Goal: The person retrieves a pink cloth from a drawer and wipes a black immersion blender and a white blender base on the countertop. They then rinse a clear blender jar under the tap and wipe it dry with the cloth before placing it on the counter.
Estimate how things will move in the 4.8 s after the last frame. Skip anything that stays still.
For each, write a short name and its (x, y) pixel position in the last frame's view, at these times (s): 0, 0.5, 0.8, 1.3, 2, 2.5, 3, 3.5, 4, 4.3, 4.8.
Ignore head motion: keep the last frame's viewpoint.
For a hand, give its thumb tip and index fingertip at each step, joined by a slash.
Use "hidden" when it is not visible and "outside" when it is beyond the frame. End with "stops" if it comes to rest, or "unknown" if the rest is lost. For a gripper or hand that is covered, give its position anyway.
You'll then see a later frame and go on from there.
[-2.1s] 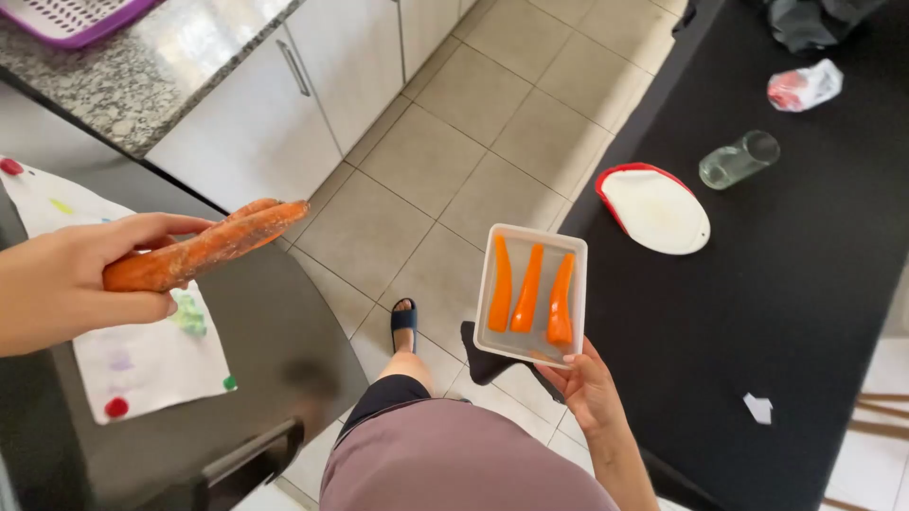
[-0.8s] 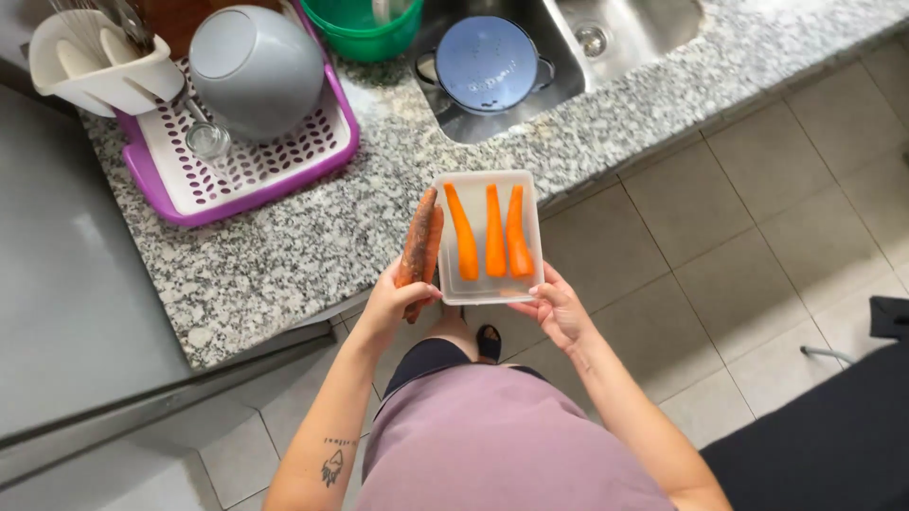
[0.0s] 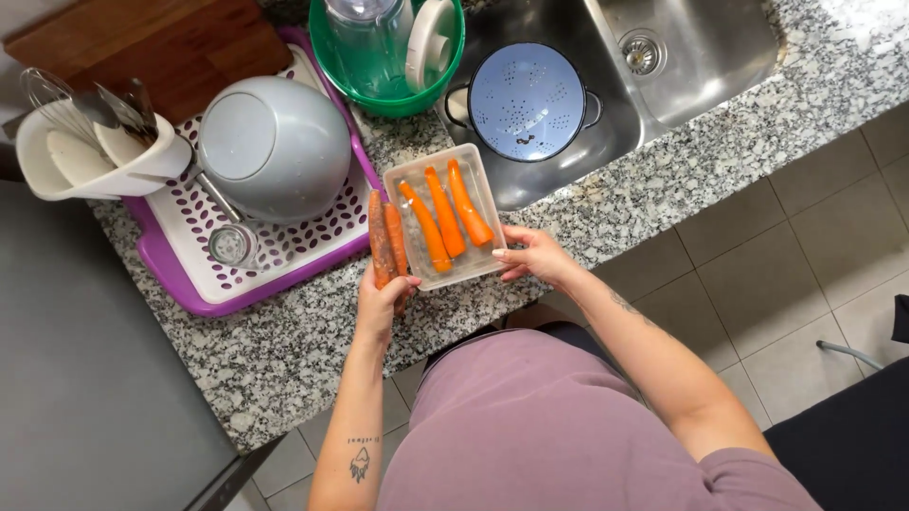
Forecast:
bunch of unpeeled carrots: (385, 244) (463, 198) (644, 195) (755, 81) (681, 72) hidden hidden hidden hidden hidden hidden
left hand: (415, 283)/(400, 263) (489, 230)/(464, 196) (651, 227)/(640, 186) (768, 111)/(742, 74) (703, 51)/(667, 30) outside outside outside outside outside outside
right hand: (494, 253)/(493, 221) (571, 246)/(570, 231) (711, 300)/(713, 285) (838, 321)/(837, 310) outside outside outside outside outside outside outside

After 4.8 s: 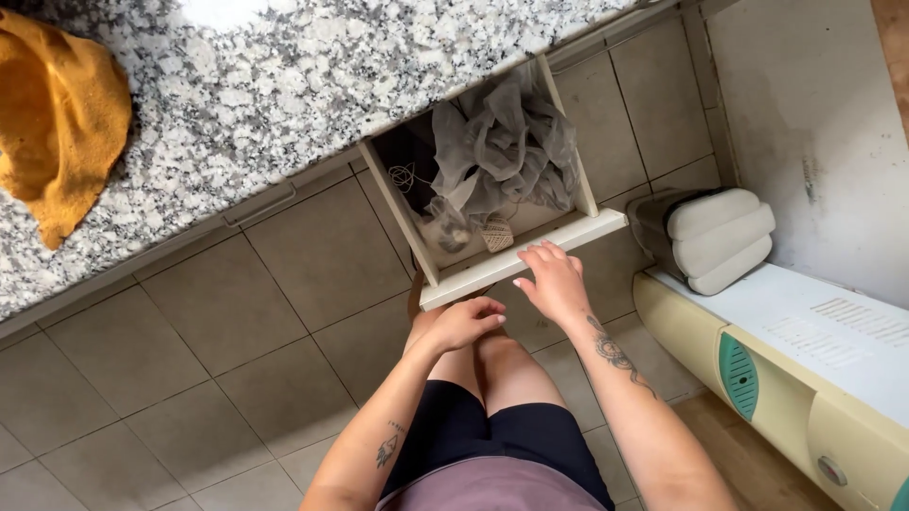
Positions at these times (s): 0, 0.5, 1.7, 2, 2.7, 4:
white drawer with gray mesh bags: (490, 192) (443, 103) stops
white drawer with colorful items: hidden hidden hidden (434, 127) (472, 152) (472, 152)
left hand: (502, 320)/(503, 312) (501, 330)/(502, 321) (445, 183)/(445, 168) (437, 169)/(427, 126) (465, 239)/(447, 229) (501, 139)/(507, 131)
right hand: (519, 283)/(520, 258) (503, 183)/(505, 140) (539, 246)/(544, 232) (532, 283)/(531, 275) (528, 278)/(525, 267) (534, 293)/(534, 288)

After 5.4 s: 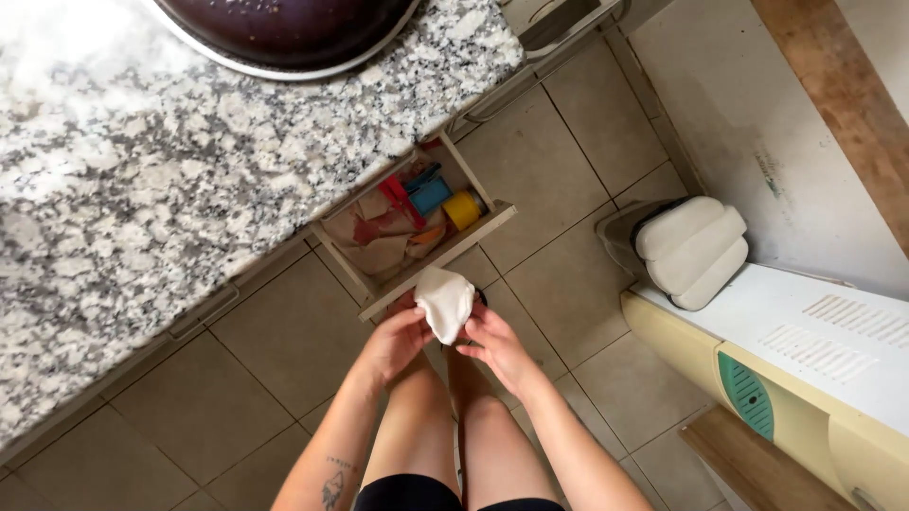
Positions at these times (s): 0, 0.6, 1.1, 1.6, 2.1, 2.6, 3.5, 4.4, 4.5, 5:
small white cloth: (445, 302) (454, 321) (504, 340) (456, 288) (382, 216) stops
pink cloth: hidden hidden (441, 142) (376, 268) (398, 329) (462, 482) outside outside (582, 500) (549, 502)
left hand: (425, 308)/(436, 300) (443, 160)/(441, 158) (452, 145)/(449, 154) (348, 263)/(353, 242) (330, 345)/(330, 335) (415, 470)/(431, 456) (349, 497)/(334, 419) outside/(319, 458) outside/(329, 475) outside
right hand: (463, 320)/(460, 304) (469, 325)/(476, 323) (519, 341)/(523, 348) (461, 307)/(470, 295) (461, 316)/(467, 290) outside/(594, 505) outside outside outside/(622, 498) outside

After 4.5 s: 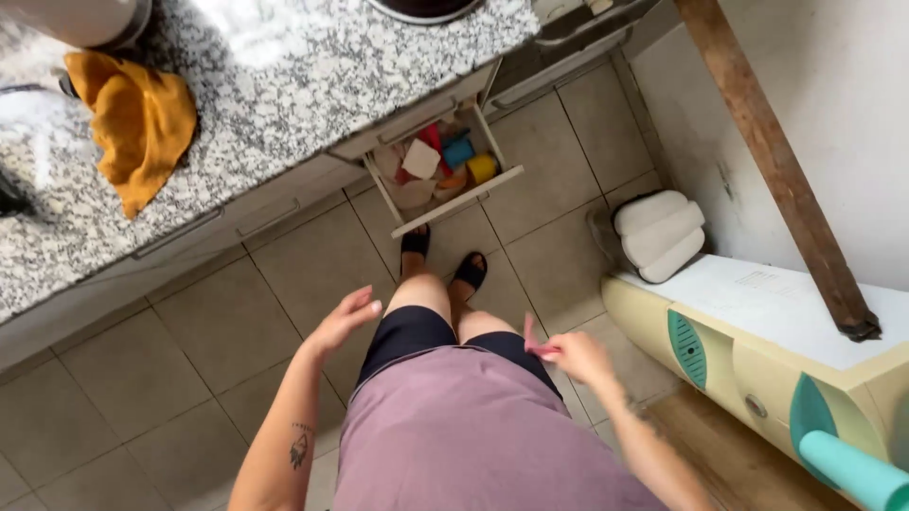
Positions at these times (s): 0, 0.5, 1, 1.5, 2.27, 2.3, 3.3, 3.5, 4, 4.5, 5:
pink cloth: (535, 341) (514, 329) (304, 233) (240, 228) (168, 219) (157, 216) (99, 134) (43, 129) outside outside outside
black immersion blender: (10, 194) (10, 194) (10, 194) (10, 194) (10, 194) (10, 194) (10, 194) outside outside outside outside
left hand: (378, 317)/(367, 302) (303, 298)/(339, 291) (217, 279)/(272, 246) (160, 277)/(160, 243) (134, 239)/(142, 234) (121, 237)/(131, 231) outside outside outside outside outside
right hand: (559, 352)/(562, 341) (513, 336)/(523, 337) (381, 228)/(357, 206) (305, 189)/(287, 164) (109, 118)/(139, 150) (107, 109)/(134, 139) (95, 118)/(108, 109) (30, 113)/(54, 107) outside outside outside

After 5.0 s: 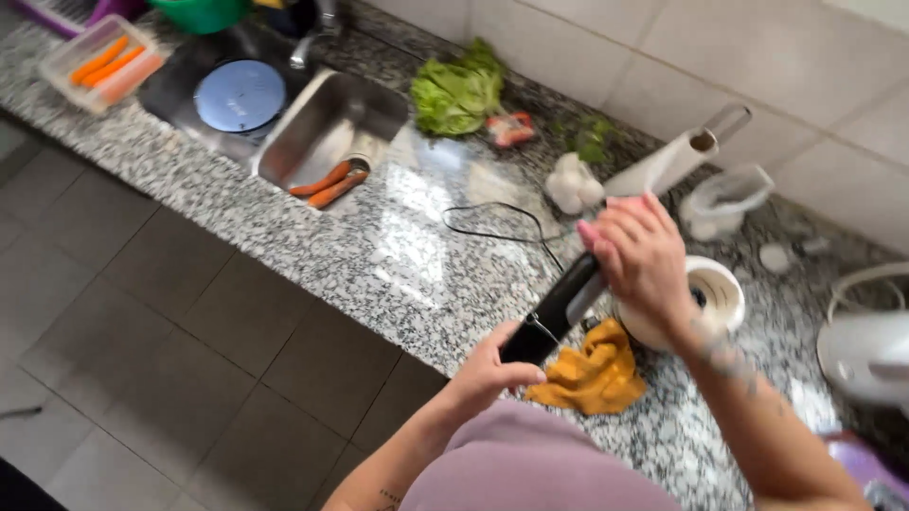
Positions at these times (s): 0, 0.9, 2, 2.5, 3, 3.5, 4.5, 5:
pink cloth: (599, 230) (571, 280) (577, 282) (577, 333) (558, 316) (530, 313) (588, 292) (701, 238)
black immersion blender: (564, 301) (586, 273) (595, 267) (542, 323) (520, 329) (565, 303) (547, 260) (582, 306)
left hand: (540, 374)/(538, 341) (552, 393)/(543, 355) (552, 379)/(570, 366) (492, 248)/(528, 205) (487, 309)/(490, 307) (508, 343)/(495, 323) (517, 346)/(508, 319) (549, 385)/(538, 353)
right hand: (589, 249)/(573, 240) (553, 319)/(542, 279) (683, 307)/(575, 266) (583, 364)/(540, 346) (525, 389)/(567, 331) (541, 316)/(538, 288) (571, 292)/(545, 295) (700, 248)/(650, 229)

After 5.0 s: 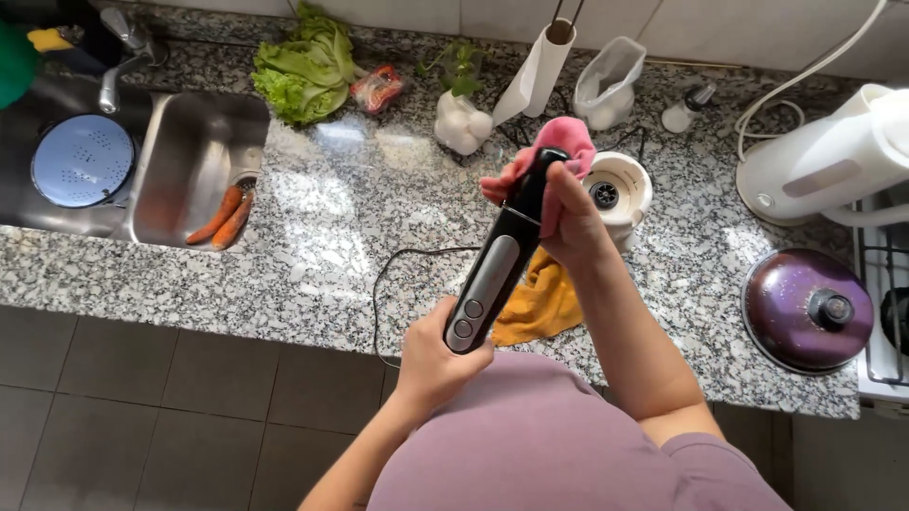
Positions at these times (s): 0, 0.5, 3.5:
pink cloth: (562, 153) (561, 145) (483, 233)
black immersion blender: (504, 253) (493, 225) hidden
left hand: (487, 348)/(467, 320) (456, 309)/(436, 275) unknown
right hand: (563, 165)/(516, 161) (523, 157)/(526, 192) (467, 228)/(457, 232)

